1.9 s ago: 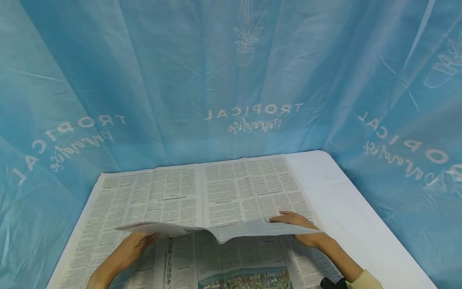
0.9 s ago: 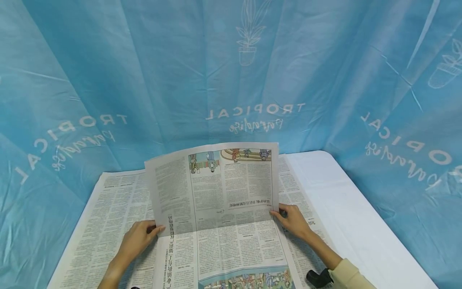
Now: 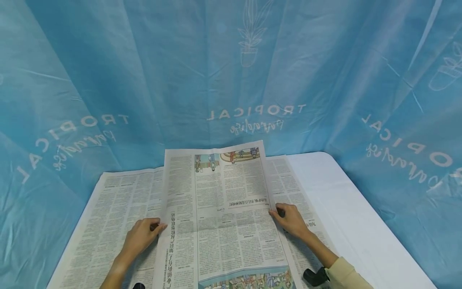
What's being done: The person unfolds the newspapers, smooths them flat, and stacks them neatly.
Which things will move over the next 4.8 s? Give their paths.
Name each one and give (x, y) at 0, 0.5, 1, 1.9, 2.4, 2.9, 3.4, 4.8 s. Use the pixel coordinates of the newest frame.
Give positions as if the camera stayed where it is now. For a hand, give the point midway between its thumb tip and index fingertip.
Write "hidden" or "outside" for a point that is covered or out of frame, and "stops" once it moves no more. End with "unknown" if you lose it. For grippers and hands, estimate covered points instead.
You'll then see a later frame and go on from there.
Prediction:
left hand: (166, 226) (166, 229) (164, 230) (164, 229) (164, 229) (187, 218) (241, 211) (271, 205)
right hand: (275, 216) (270, 212) (271, 214) (277, 220) (281, 232) stops

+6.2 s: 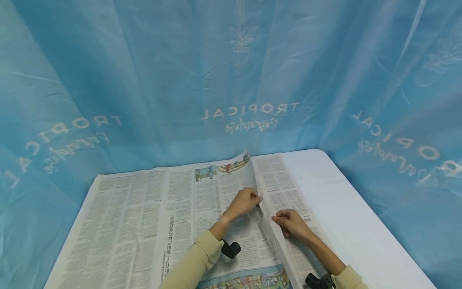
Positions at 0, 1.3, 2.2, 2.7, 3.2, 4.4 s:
newspaper with colorful illustrations: (209, 220) (220, 228) (207, 230) (198, 230) (202, 229) (201, 229)
left hand: (260, 201) (168, 213) (115, 234) unknown
right hand: (274, 222) (278, 215) (290, 212) (303, 210) (315, 210) (311, 207)

